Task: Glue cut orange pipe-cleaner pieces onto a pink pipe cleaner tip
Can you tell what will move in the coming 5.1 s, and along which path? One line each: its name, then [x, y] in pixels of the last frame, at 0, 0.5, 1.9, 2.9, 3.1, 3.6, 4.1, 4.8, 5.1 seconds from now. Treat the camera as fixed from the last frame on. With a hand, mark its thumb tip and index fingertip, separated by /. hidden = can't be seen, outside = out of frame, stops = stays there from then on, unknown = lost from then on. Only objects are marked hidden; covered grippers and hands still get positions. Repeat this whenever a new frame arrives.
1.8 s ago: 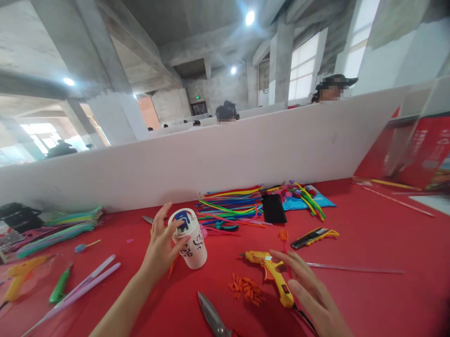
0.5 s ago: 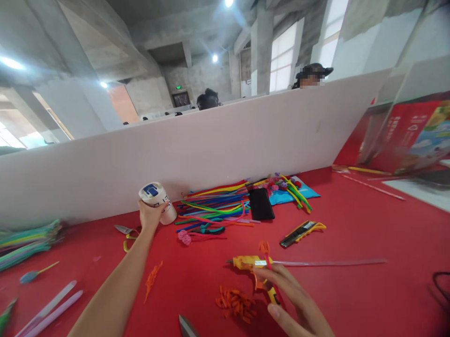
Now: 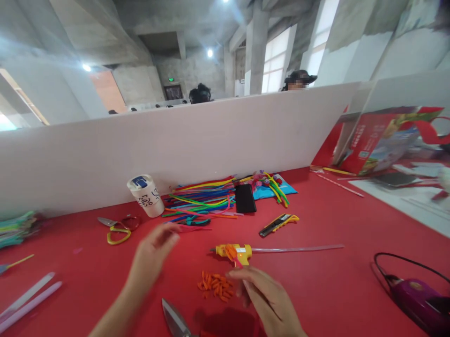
yellow hot glue gun: [238, 255] [238, 255] [251, 273] [253, 300] [259, 302] outside outside outside outside
pink pipe cleaner with orange tip: [235, 264] [212, 303] [196, 332] outside outside outside outside outside outside
left hand: [178, 232]/[175, 228] [212, 294]/[216, 297] [200, 318]/[204, 321] outside outside outside outside outside outside
right hand: [245, 283]/[229, 283] outside [231, 308]/[226, 285] [226, 334]/[221, 310] [235, 332]/outside outside outside outside outside

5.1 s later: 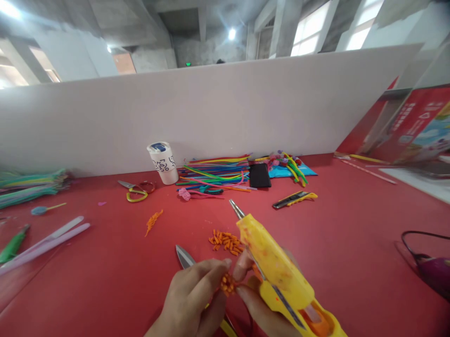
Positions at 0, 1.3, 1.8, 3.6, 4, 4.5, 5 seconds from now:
yellow hot glue gun: [285, 281] [280, 281] [279, 281] hidden [278, 250] [250, 266] [248, 269]
pink pipe cleaner with orange tip: [227, 286] [228, 285] [227, 282] [227, 279] [201, 252] [200, 250] [203, 253]
left hand: [218, 283]/[231, 269] [220, 284]/[231, 269] [219, 283]/[231, 265] [222, 285]/[231, 262] [206, 247]/[216, 247] [203, 239]/[209, 248] [205, 240]/[209, 254]

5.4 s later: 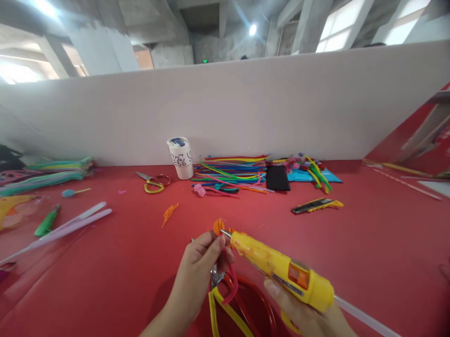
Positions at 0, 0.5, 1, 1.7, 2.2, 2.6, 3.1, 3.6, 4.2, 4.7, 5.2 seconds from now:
yellow hot glue gun: [282, 271] [281, 270] [281, 271] [276, 236] [274, 225] [267, 222] [273, 221] stops
pink pipe cleaner with orange tip: [222, 249] [223, 249] [223, 248] [212, 240] [224, 254] [222, 250] [222, 250] [233, 261] [235, 267] [235, 263] [236, 263]
left hand: [224, 237]/[228, 251] [224, 238]/[228, 254] [224, 236]/[228, 251] [213, 229]/[219, 234] [227, 237]/[227, 245] [225, 236]/[228, 240] [226, 236]/[229, 241] [236, 248]/[239, 254] [240, 254]/[243, 266] [240, 253]/[245, 261] [240, 255]/[248, 263]
right hand: [262, 275]/[255, 277] [262, 278]/[262, 286] [264, 276]/[262, 294] unknown

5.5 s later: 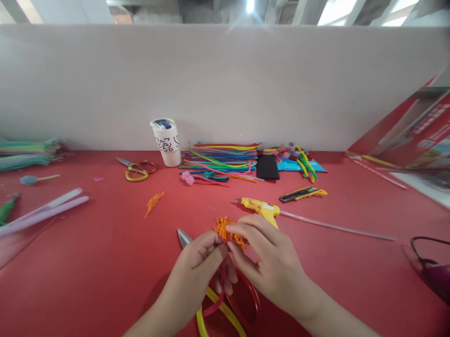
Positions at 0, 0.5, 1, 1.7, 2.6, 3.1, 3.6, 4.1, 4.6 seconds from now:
yellow hot glue gun: [264, 209] [264, 209] [264, 209] [264, 209] [263, 212] [268, 201] [261, 214] [251, 233] [249, 236]
pink pipe cleaner with orange tip: [224, 253] [225, 253] [225, 252] [226, 252] [216, 249] [210, 247] [205, 242] stops
left hand: [228, 245]/[233, 260] [230, 245]/[235, 258] [230, 244]/[237, 256] [231, 242]/[241, 254] [221, 237]/[219, 243] [213, 229]/[211, 236] [207, 223]/[204, 227] stops
right hand: [236, 242]/[224, 234] [235, 243]/[226, 233] [235, 243]/[227, 233] [236, 243]/[227, 234] [262, 216]/[276, 225] [259, 213]/[257, 212] [250, 232]/[245, 231] [242, 238]/[235, 241] [241, 241]/[250, 258]

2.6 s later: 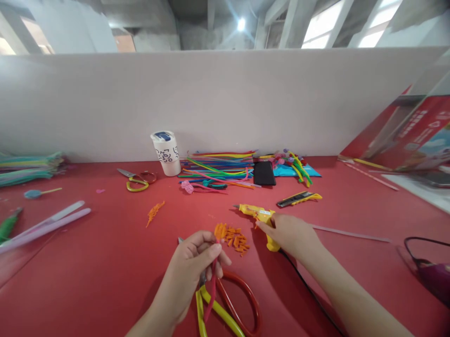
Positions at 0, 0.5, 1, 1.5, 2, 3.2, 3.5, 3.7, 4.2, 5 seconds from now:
yellow hot glue gun: [261, 218] [263, 208] [255, 221] [246, 239] [243, 243] [243, 243] [243, 242] [242, 243] [239, 242] [249, 215]
pink pipe cleaner with orange tip: [216, 256] [210, 255] [205, 251] [204, 250] [205, 251] [205, 250] [205, 250] [205, 250] [204, 250] [210, 257]
left hand: [221, 245]/[219, 250] [213, 237]/[211, 244] [207, 231]/[204, 236] [205, 230]/[205, 234] [207, 229]/[206, 234] [205, 229]/[206, 235] [205, 230]/[207, 235] [206, 229]/[207, 234] [203, 229]/[203, 235] [213, 236]/[209, 244]
right hand: [261, 222]/[274, 231] [256, 220]/[254, 218] [248, 239]/[243, 238] [240, 245]/[235, 248] [239, 247]/[249, 264] [239, 248]/[242, 261] [238, 248]/[237, 257] [238, 250]/[237, 258] [237, 250]/[235, 256] [251, 222]/[253, 225]

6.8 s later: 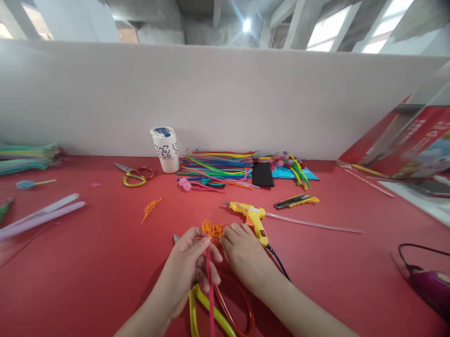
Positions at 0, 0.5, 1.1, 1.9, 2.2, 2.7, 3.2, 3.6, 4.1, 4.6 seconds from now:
pink pipe cleaner with orange tip: [208, 256] [214, 260] [218, 266] [219, 266] stops
left hand: [212, 235]/[209, 242] [218, 242]/[217, 249] [224, 246]/[225, 250] [225, 247]/[228, 251] [226, 249]/[230, 250] [226, 250]/[229, 249] [229, 249]/[228, 250] [228, 248]/[226, 248] [228, 253]/[228, 253] [226, 250]/[225, 249]
right hand: [222, 241]/[223, 249] [236, 234]/[225, 233] [233, 241]/[228, 242] [231, 245]/[227, 239] [229, 246]/[222, 239] [230, 247]/[224, 237] [231, 247]/[224, 239] [233, 250]/[227, 240] [230, 250]/[225, 243] [235, 246]/[233, 236]

